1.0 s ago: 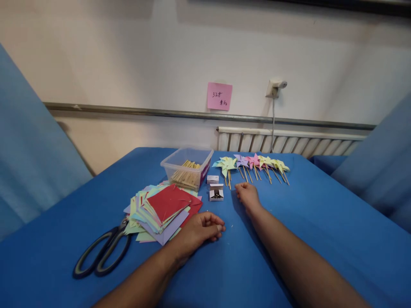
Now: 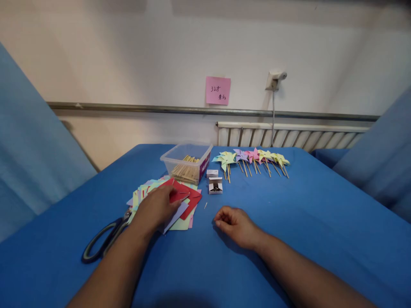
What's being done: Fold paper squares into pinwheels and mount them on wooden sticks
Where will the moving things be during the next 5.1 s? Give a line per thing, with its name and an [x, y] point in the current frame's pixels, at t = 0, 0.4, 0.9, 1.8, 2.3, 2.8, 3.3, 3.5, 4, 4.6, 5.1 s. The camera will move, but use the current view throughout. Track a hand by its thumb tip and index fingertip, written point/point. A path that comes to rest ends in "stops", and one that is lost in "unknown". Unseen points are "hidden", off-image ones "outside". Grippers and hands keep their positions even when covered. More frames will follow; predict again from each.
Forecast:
red paper square (pinwheel): [171, 187] [171, 187] [171, 187] [200, 194] [216, 206] [216, 206] [216, 207] [216, 206] [216, 206] [217, 209] [215, 214]
right hand: [218, 224]/[217, 225] [217, 224]/[216, 225] [217, 224]/[216, 226] [217, 209]/[216, 208] [221, 205]/[218, 201] [222, 204]/[218, 207] [221, 205]/[219, 204] [222, 204]/[220, 206] [223, 203]/[219, 204] [225, 200]/[231, 211] [221, 204]/[232, 215]

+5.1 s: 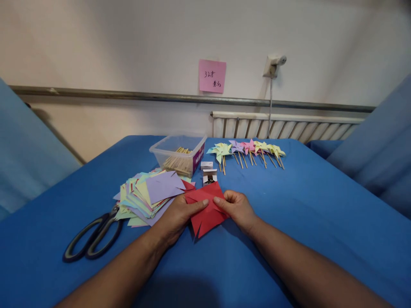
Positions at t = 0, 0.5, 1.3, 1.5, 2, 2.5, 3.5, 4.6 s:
red paper square (pinwheel): [208, 208] [204, 202] [202, 201] [203, 201] [206, 198] [206, 198] [210, 207] [213, 204]
left hand: [210, 201]/[213, 198] [205, 197]/[206, 194] [205, 195]/[206, 195] [206, 195]/[207, 195] [211, 203]/[211, 199] [213, 203]/[211, 200] [210, 205]/[212, 198] [214, 204]/[213, 207]
right hand: [214, 198]/[225, 208] [230, 192]/[229, 188] [212, 208]/[215, 214] [212, 208]/[216, 214] [212, 206]/[219, 213] [212, 206]/[218, 213] [221, 191]/[222, 186] [216, 198]/[220, 194]

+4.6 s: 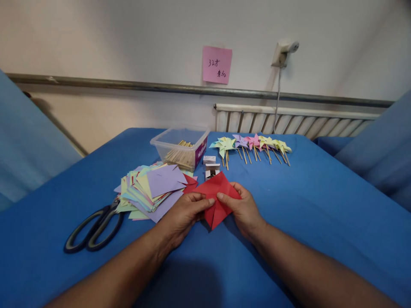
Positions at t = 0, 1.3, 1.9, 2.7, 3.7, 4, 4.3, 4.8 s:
red paper square (pinwheel): [216, 199] [208, 190] [209, 193] [208, 193] [244, 193] [243, 185] [242, 185] [233, 181]
left hand: [217, 200]/[216, 203] [210, 194]/[211, 193] [212, 196]/[212, 193] [213, 196]/[212, 196] [241, 192]/[233, 195] [239, 184]/[237, 185] [241, 185]/[240, 183] [231, 180]/[231, 176]
right hand: [219, 194]/[222, 189] [214, 198]/[219, 204] [214, 200]/[220, 207] [213, 200]/[219, 207] [240, 188]/[236, 185] [243, 181]/[239, 179] [243, 181]/[238, 179] [248, 185]/[250, 167]

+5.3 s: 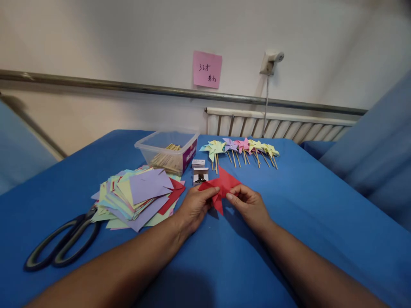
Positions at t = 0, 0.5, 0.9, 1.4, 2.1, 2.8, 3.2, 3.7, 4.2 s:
red paper square (pinwheel): [220, 187] [223, 190] [223, 190] [223, 191] [228, 210] [227, 199] [219, 189] [220, 189] [223, 191]
left hand: [221, 188]/[220, 187] [225, 191]/[223, 191] [226, 191]/[224, 190] [225, 191]/[224, 191] [229, 205]/[223, 206] [229, 196]/[231, 193] [219, 187]/[218, 184] [224, 191]/[223, 190] [226, 193]/[226, 192]
right hand: [227, 196]/[229, 199] [227, 193]/[232, 200] [226, 193]/[231, 201] [227, 192]/[232, 195] [226, 202]/[229, 196] [229, 191]/[233, 189] [229, 199]/[229, 180] [226, 195]/[229, 202] [227, 192]/[233, 201]

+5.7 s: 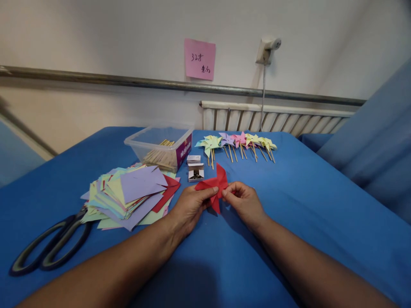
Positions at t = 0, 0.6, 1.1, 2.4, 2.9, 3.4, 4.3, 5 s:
red paper square (pinwheel): [216, 187] [217, 193] [218, 189] [172, 177] [174, 178] [174, 179] [187, 186] [193, 189]
left hand: [221, 188]/[221, 187] [223, 193]/[222, 191] [220, 193]/[215, 194] [172, 180]/[168, 183] [173, 180]/[171, 184] [175, 181]/[172, 186] [188, 187]/[182, 194] [193, 191]/[183, 198]
right hand: [222, 192]/[225, 196] [220, 192]/[227, 188] [222, 188]/[227, 185] [192, 179]/[194, 179] [197, 177]/[195, 180] [201, 173]/[200, 177] [217, 189]/[217, 191] [220, 195]/[216, 198]

